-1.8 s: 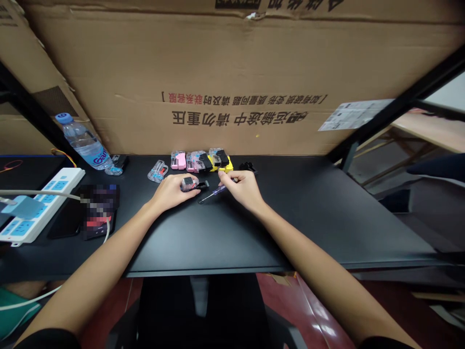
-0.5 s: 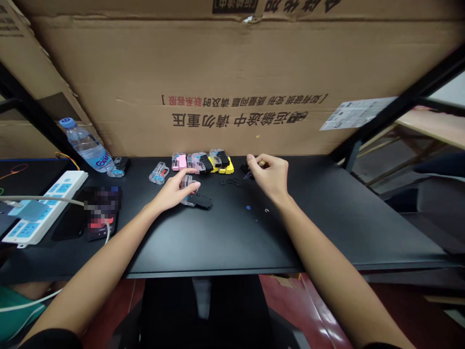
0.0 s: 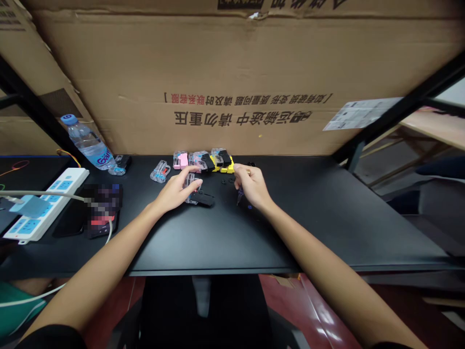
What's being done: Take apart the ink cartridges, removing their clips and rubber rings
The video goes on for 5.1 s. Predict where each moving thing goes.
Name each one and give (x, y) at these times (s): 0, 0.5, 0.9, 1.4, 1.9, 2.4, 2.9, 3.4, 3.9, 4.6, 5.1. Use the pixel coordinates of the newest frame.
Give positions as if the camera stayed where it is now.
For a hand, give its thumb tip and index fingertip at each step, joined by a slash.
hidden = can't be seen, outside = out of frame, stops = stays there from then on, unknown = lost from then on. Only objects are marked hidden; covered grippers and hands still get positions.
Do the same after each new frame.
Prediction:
purple screwdriver: (240, 193) (219, 191) (219, 191) (222, 193) (225, 192) (273, 161) (266, 164) (263, 164) (251, 169) hidden hidden
clear ink cartridge: (192, 189) (192, 184) (193, 184) (199, 189) (194, 186) (195, 196) (192, 195) (183, 187) (175, 181) (167, 177) (161, 169)
black cartridge clip: (203, 199) (205, 194) (204, 194) (211, 203) (212, 203) (252, 164) (250, 170) (249, 166) stops
clear ink cartridge: (160, 172) (160, 172) (160, 172) (160, 172) (160, 172) (160, 172) (160, 172) (160, 172) (156, 171) (151, 171) (145, 166)
left hand: (201, 181)/(201, 171) (200, 179)/(200, 168) (201, 181)/(199, 170) (208, 192)/(204, 179) (202, 185)/(198, 175) (205, 192)/(203, 185) (203, 190)/(202, 187) (192, 189)/(188, 191) (176, 174)/(173, 170) (184, 194)/(171, 179) (183, 183)/(164, 164)
right hand: (234, 162)/(244, 180) (203, 197)/(201, 192) (203, 197)/(202, 191) (206, 195)/(215, 206) (209, 195)/(219, 204) (261, 160)/(260, 164) (252, 164)/(255, 166) (253, 163)/(254, 165) (242, 162)/(236, 165) (211, 185)/(208, 176) (212, 182)/(207, 174)

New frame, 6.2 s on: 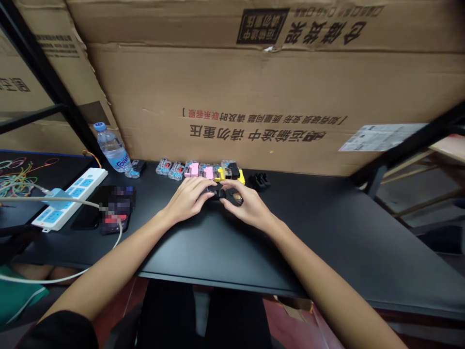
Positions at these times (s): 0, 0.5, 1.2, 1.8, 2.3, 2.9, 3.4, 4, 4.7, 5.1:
purple screwdriver: (234, 196) (228, 199) (237, 204) (245, 206) (235, 195) (239, 195) (239, 196) (242, 192) stops
clear ink cartridge: (209, 189) (204, 193) (209, 203) (206, 208) (206, 202) stops
black cartridge clip: (219, 192) (214, 199) (222, 208) (221, 215) (221, 209) stops
left hand: (211, 192)/(216, 186) (210, 202)/(210, 173) (219, 216)/(217, 205) (217, 220)/(221, 211) (219, 215)/(216, 206) (218, 216)/(213, 208) (219, 220)/(220, 207) (220, 220)/(222, 205) stops
right hand: (223, 199)/(219, 182) (219, 203)/(213, 196) (236, 184)/(222, 182) (231, 196)/(217, 203) (221, 192)/(222, 203) (222, 184)/(232, 199) (219, 186)/(233, 202) (224, 184)/(236, 198) stops

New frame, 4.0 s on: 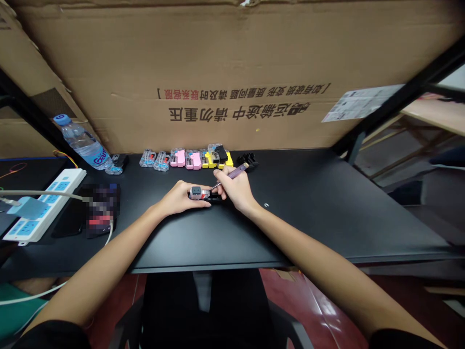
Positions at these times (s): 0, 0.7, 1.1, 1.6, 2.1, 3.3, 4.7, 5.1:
black cartridge clip: (215, 198) (215, 199) (215, 197) (214, 197) (214, 194) (212, 196) (209, 188) (209, 190)
left hand: (211, 206)/(213, 191) (210, 207)/(212, 191) (210, 205)/(210, 190) (211, 206)/(213, 191) (211, 203)/(212, 190) (210, 204)/(210, 190) (207, 194)/(205, 182) (207, 195)/(207, 184)
right hand: (211, 169)/(224, 182) (212, 173)/(224, 182) (212, 172)/(223, 183) (210, 174)/(222, 184) (212, 172)/(226, 184) (212, 166)/(214, 183) stops

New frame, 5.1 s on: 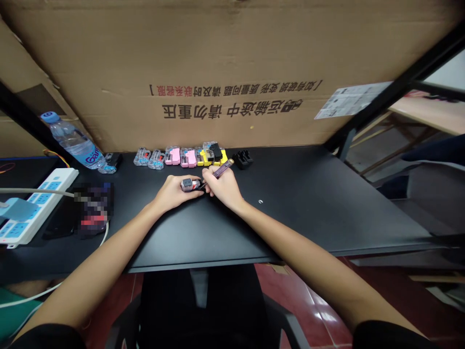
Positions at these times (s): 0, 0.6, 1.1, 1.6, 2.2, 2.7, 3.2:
purple screwdriver: (219, 172) (213, 183) (219, 175) (209, 192) (228, 174) (227, 171) (219, 175)
clear ink cartridge: (190, 184) (189, 182) (190, 183) (188, 182) (185, 181) (185, 180) (182, 179)
black cartridge clip: (203, 187) (203, 186) (202, 184) (201, 182) (200, 179) (199, 177) (193, 176)
left hand: (202, 192)/(201, 181) (204, 189)/(202, 180) (202, 192)/(201, 181) (202, 188)/(200, 183) (199, 188)/(195, 175) (197, 188)/(195, 174) (186, 180)/(193, 173)
right hand: (201, 170)/(208, 183) (200, 175)/(215, 189) (201, 167)/(209, 185) (195, 181)/(207, 194) (211, 164)/(214, 181) (212, 164)/(214, 178) (204, 170)/(207, 181)

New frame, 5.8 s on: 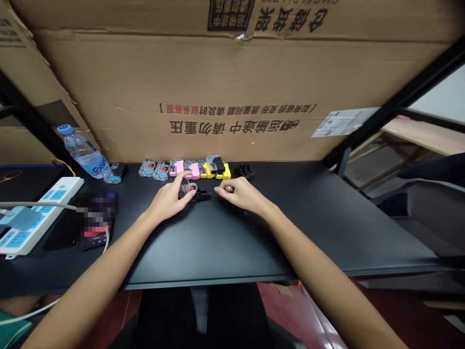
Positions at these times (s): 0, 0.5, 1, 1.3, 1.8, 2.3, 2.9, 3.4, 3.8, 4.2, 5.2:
purple screwdriver: (228, 189) (230, 185) (217, 197) (215, 200) (220, 197) (220, 203) (219, 204) (237, 184) (271, 168) (266, 170) (253, 174)
clear ink cartridge: (187, 189) (189, 193) (195, 194) (195, 198) (192, 200) (195, 205) (196, 203) (189, 193) (190, 202) (193, 196) (185, 195)
black cartridge clip: (202, 196) (203, 200) (207, 201) (205, 204) (205, 202) (208, 204) (207, 205) (218, 184) (260, 171) (258, 172) (249, 173)
left hand: (193, 192)/(191, 174) (190, 196)/(192, 175) (196, 204)/(199, 182) (194, 207)/(199, 195) (195, 208)/(198, 202) (195, 207)/(198, 204) (195, 209)/(199, 204) (191, 201)/(194, 188) (194, 205)/(198, 202) (196, 203)/(198, 189) (190, 196)/(190, 197)
right hand: (215, 189)/(221, 197) (215, 185)/(214, 186) (206, 204)/(206, 199) (205, 204)/(203, 204) (209, 202)/(205, 198) (210, 203)/(207, 205) (209, 202)/(207, 206) (226, 179)/(234, 192) (265, 167)/(266, 172) unknown

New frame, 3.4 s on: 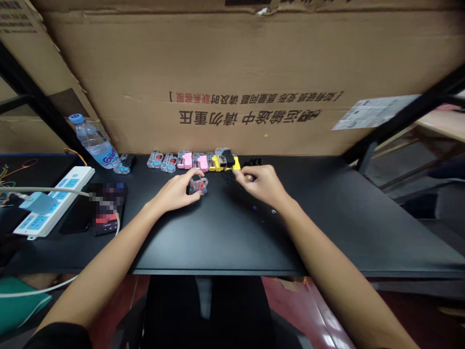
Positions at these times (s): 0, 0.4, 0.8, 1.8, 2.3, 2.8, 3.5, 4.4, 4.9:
purple screwdriver: (248, 177) (285, 162) (279, 163) (264, 168) (265, 161) (257, 168) (242, 181) (227, 191) (238, 186)
clear ink cartridge: (198, 185) (198, 194) (202, 189) (193, 187) (192, 186) (186, 181) (155, 179) stops
black cartridge clip: (230, 176) (274, 164) (271, 165) (262, 166) stops
clear ink cartridge with black clip: (225, 156) (225, 156) (225, 156) (225, 156) (225, 156) (225, 156) (221, 162) (203, 188) (206, 197)
left hand: (199, 193)/(203, 180) (202, 197)/(206, 194) (204, 195)/(207, 181) (198, 188)/(199, 189) (197, 188)/(198, 189) (189, 183)/(191, 185) (194, 177)/(195, 163) (206, 194)/(202, 180) (211, 210)/(208, 197)
right hand: (236, 172)/(244, 185) (279, 160)/(279, 166) unknown

